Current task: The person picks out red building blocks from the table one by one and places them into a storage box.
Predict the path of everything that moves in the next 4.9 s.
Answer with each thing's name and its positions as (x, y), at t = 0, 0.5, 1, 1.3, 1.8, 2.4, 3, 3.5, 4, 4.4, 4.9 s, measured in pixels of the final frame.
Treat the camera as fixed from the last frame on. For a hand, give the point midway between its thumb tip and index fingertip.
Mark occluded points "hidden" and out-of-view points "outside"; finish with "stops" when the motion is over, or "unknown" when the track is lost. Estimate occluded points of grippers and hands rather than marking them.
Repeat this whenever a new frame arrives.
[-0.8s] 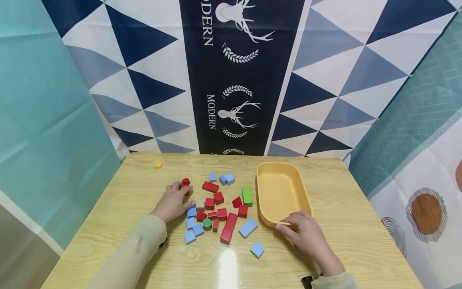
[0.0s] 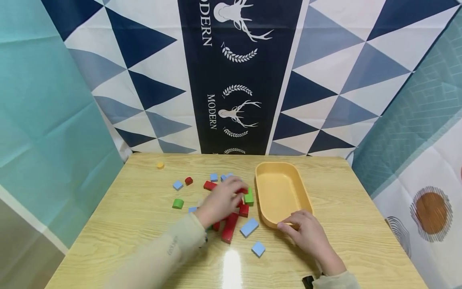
red cube block: (243, 191) (272, 210) (269, 212) stops
red cylinder block: (188, 181) (188, 181) (188, 181) (188, 181) (214, 182) (251, 183) (271, 205) (267, 200) (262, 196) stops
red cube block: (210, 203) (210, 203) (210, 203) (210, 203) (210, 203) (210, 203) (210, 203) (210, 203) (210, 203) (211, 202) (232, 192)
left hand: (252, 193) (284, 210) (278, 212) (248, 196) (199, 180) (262, 184) (283, 205) (273, 205) (214, 193) (221, 204) (242, 195)

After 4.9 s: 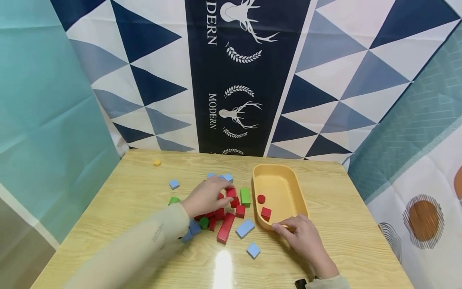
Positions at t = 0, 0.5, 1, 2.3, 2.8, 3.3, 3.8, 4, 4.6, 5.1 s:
red cube block: (231, 193) (269, 198) (265, 204) stops
red cube block: (217, 197) (217, 197) (217, 197) (214, 203) (221, 199) (265, 194) (261, 188) (260, 182) stops
left hand: (241, 196) (278, 200) (274, 203) (221, 199) (235, 198) (276, 195) (272, 198) (270, 199) (266, 205) (267, 209)

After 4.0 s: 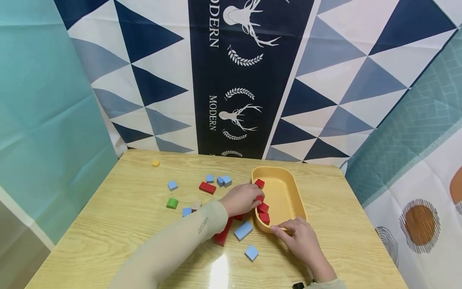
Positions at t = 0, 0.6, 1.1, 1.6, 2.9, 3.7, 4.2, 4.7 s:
left hand: (269, 201) (265, 207) (266, 212) (266, 211) (268, 224) (268, 224) (265, 216) (266, 210)

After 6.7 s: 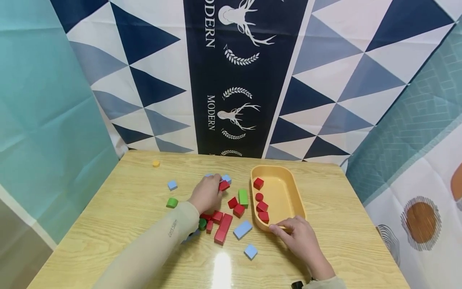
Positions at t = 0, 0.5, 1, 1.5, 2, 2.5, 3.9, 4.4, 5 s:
flat red rectangular block: (223, 186) (253, 205) (267, 210) (270, 199) (280, 203) stops
red cube block: (219, 238) (219, 238) (219, 238) (219, 238) (219, 238) (219, 238) (219, 238) (219, 226) (219, 221)
small red block: (206, 216) (206, 216) (206, 216) (206, 216) (206, 216) (206, 216) (214, 219) (220, 217) (216, 214)
left hand: (230, 187) (261, 206) (274, 209) (276, 196) (259, 201) (213, 217) (224, 221) (234, 223) (229, 223)

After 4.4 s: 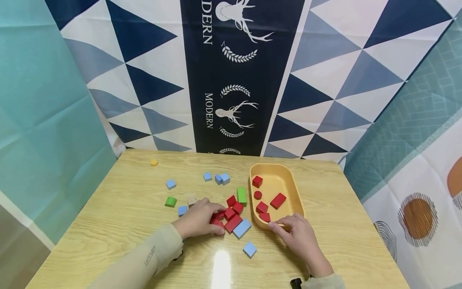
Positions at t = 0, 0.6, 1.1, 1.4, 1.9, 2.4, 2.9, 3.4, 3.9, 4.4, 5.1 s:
red cube block: (218, 225) (218, 219) (217, 219) (219, 213) (246, 204) (263, 191) (261, 191) (262, 188) (261, 193) (264, 195) (264, 195)
small red block: (219, 215) (215, 213) (216, 210) (219, 205) (245, 196) (261, 184) (260, 183) (261, 181) (242, 185) (223, 189) (236, 192)
left hand: (233, 222) (228, 221) (226, 218) (229, 211) (255, 202) (272, 190) (270, 189) (271, 187) (274, 187) (240, 202) (239, 216)

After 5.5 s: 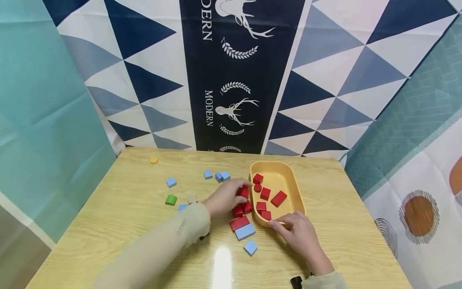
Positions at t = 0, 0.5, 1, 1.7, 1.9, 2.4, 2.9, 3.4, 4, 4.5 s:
small red block: (244, 192) (280, 213) stops
red cube block: (238, 211) (238, 210) (237, 196) (270, 193) (270, 193) (272, 201) stops
green rectangular block: (242, 191) (242, 191) (242, 191) (242, 191) (242, 191) (242, 191) (242, 191) (242, 191) (240, 196) (239, 202)
left hand: (257, 195) (248, 212) (250, 198) (284, 193) (284, 191) (283, 202) (258, 204) (255, 209) (248, 199) (243, 202)

